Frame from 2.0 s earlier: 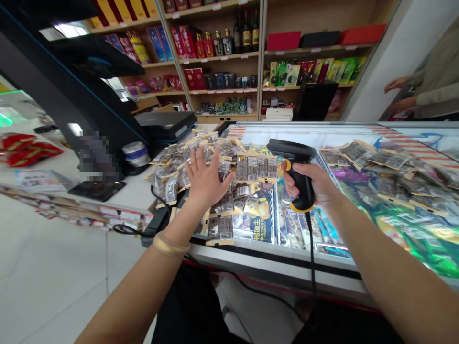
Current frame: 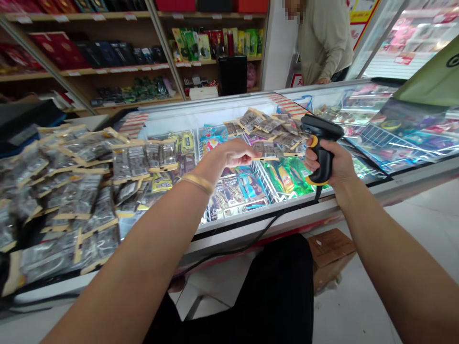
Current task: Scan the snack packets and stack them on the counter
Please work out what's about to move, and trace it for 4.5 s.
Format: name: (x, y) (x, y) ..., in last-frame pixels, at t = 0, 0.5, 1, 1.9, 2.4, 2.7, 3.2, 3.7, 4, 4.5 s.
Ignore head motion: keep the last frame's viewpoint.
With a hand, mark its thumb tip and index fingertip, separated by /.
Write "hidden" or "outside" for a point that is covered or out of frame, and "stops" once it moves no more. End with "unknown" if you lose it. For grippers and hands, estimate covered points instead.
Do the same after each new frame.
black and yellow barcode scanner: (323, 146) (220, 147) (213, 166) (196, 150) (192, 161) (203, 154) (316, 142) (328, 145) (328, 144) (312, 138)
clear snack packet with tan edges: (264, 151) (153, 140) (157, 147) (91, 135) (90, 163) hidden hidden hidden hidden hidden
clear snack packet with tan edges: hidden hidden hidden hidden hidden hidden hidden (290, 147) (281, 153) (244, 147)
left hand: (258, 159)/(253, 150) (159, 150)/(150, 155) (159, 153)/(159, 155) (93, 144)/(87, 128) (111, 171)/(95, 149) (116, 159)/(96, 134) (252, 132)/(249, 111) (296, 157)/(290, 137) (279, 164)/(279, 148) (235, 151)/(245, 144)
right hand: (316, 142)/(310, 145) (210, 149)/(214, 150) (201, 170)/(207, 172) (183, 150)/(188, 153) (180, 160)/(187, 162) (192, 151)/(196, 154) (309, 137)/(303, 140) (324, 139)/(315, 142) (323, 140)/(315, 143) (302, 134)/(297, 137)

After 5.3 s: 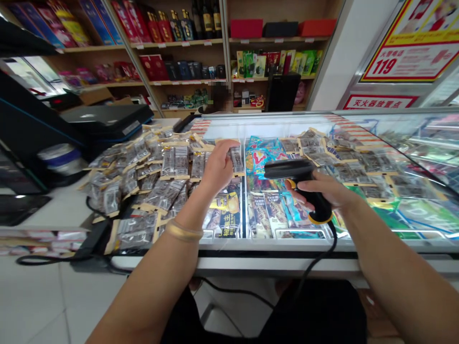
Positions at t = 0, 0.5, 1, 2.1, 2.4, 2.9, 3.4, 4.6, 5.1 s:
black and yellow barcode scanner: (303, 185) (300, 185) (301, 180) (253, 176) (287, 164) (390, 175) (387, 177) (293, 185) (291, 185)
clear snack packet with tan edges: (233, 158) (235, 159) (234, 159) (154, 152) hidden hidden hidden hidden hidden
clear snack packet with tan edges: hidden hidden hidden hidden hidden (325, 151) (326, 158) (232, 154) (233, 157)
left hand: (224, 160)/(240, 147) (226, 161)/(242, 149) (224, 160)/(240, 144) (169, 148)/(165, 135) (191, 132)/(188, 115) (317, 158)/(316, 145) (317, 171)/(315, 145) (233, 156)/(235, 156) (237, 159)/(237, 161)
right hand: (295, 187)/(288, 189) (291, 190)/(288, 191) (292, 177)/(285, 180) (245, 173)/(244, 176) (282, 160)/(274, 163) (386, 169)/(370, 170) (383, 173)/(367, 173) (283, 185)/(281, 186) (280, 187)/(280, 189)

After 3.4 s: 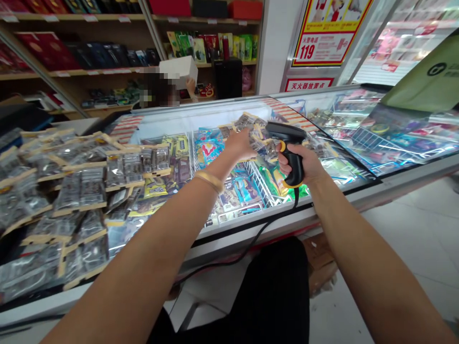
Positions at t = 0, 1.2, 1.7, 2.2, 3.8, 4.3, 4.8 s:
black and yellow barcode scanner: (290, 150) (215, 173) (213, 174) (217, 171) (280, 150) (282, 152) (250, 155)
clear snack packet with tan edges: (257, 141) (152, 154) (154, 157) (155, 154) hidden hidden hidden
clear snack packet with tan edges: hidden hidden hidden hidden (240, 152) (254, 152) (168, 155)
left hand: (252, 154)/(248, 131) (156, 155)/(160, 155) (161, 158)/(164, 160) (157, 157)/(163, 159) (220, 148)/(214, 136) (251, 162)/(241, 146) (178, 151)/(178, 149)
right hand: (285, 147)/(280, 149) (204, 176)/(208, 176) (200, 178)/(208, 180) (205, 171)/(209, 174) (274, 145)/(269, 148) (278, 148)/(272, 150) (242, 154)/(241, 157)

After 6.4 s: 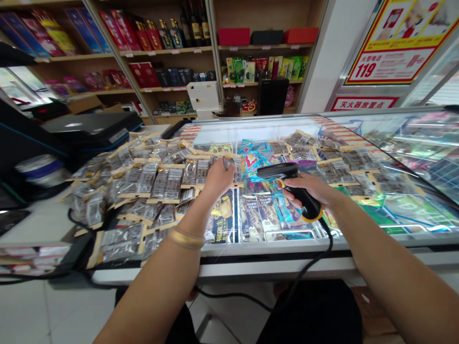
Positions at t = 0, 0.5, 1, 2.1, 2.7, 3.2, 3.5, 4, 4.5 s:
black and yellow barcode scanner: (293, 185) (264, 167) (226, 179) (370, 169) (421, 190) (329, 165) (304, 188) (301, 191) (296, 178)
clear snack packet with tan edges: (230, 168) (157, 142) (121, 160) hidden hidden hidden hidden hidden hidden
clear snack packet with tan edges: hidden hidden hidden hidden (345, 171) (251, 155) (239, 166) (240, 169) (228, 156)
left hand: (232, 166)/(231, 169) (165, 139)/(152, 119) (145, 160)/(143, 152) (283, 152)/(276, 137) (339, 182)/(331, 160) (260, 157)/(251, 153) (243, 160)/(240, 157) (241, 162)/(242, 163) (230, 148)/(226, 147)
right hand: (282, 184)/(283, 188) (253, 163)/(252, 166) (217, 175)/(220, 179) (364, 162)/(353, 166) (414, 182)/(398, 183) (325, 162)/(313, 165) (294, 188)/(288, 191) (290, 192)/(289, 195) (286, 175)/(282, 177)

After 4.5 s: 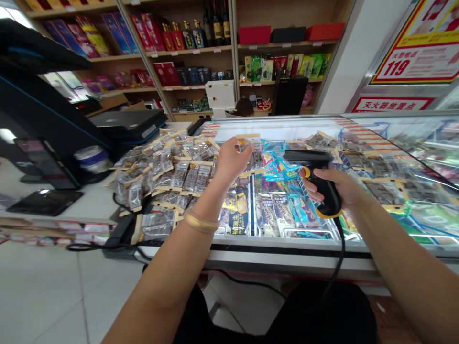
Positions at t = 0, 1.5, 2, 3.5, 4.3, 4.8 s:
black and yellow barcode scanner: (318, 178) (359, 169) (458, 201) (314, 183) (310, 185) (308, 170)
clear snack packet with tan edges: hidden hidden (390, 182) (251, 158) (243, 152) (237, 148)
left hand: (252, 146)/(248, 145) (268, 148)/(263, 133) (401, 192)/(371, 176) (260, 158)/(257, 157) unknown
right hand: (309, 174)/(303, 176) (353, 164)/(341, 166) (454, 193)/(435, 195) (307, 183)/(299, 185) (300, 186)/(297, 188) (300, 165)/(293, 167)

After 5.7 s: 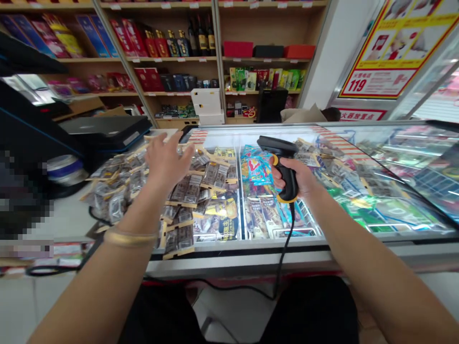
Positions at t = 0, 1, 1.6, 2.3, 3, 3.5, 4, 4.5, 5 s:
black and yellow barcode scanner: (283, 164) (389, 182) (290, 179) (291, 186) (251, 164) (241, 177) (244, 176) (248, 173) (372, 172)
clear snack packet with tan edges: hidden (325, 169) (236, 162) (235, 163) (160, 133) (159, 152) (157, 147) hidden hidden
left hand: (197, 147)/(187, 134) (324, 182)/(319, 174) (236, 163)/(237, 161) (234, 163)/(236, 162) (170, 140)/(162, 128) (161, 148)/(155, 144) (160, 141)/(165, 151) (160, 133)/(164, 138) (280, 149)/(277, 145)
right hand: (279, 161)/(272, 163) (384, 178)/(371, 178) (282, 177)/(279, 179) (281, 186)/(279, 189) (244, 161)/(240, 164) (234, 174)/(232, 177) (237, 173)/(234, 177) (244, 169)/(240, 172) (365, 166)/(355, 169)

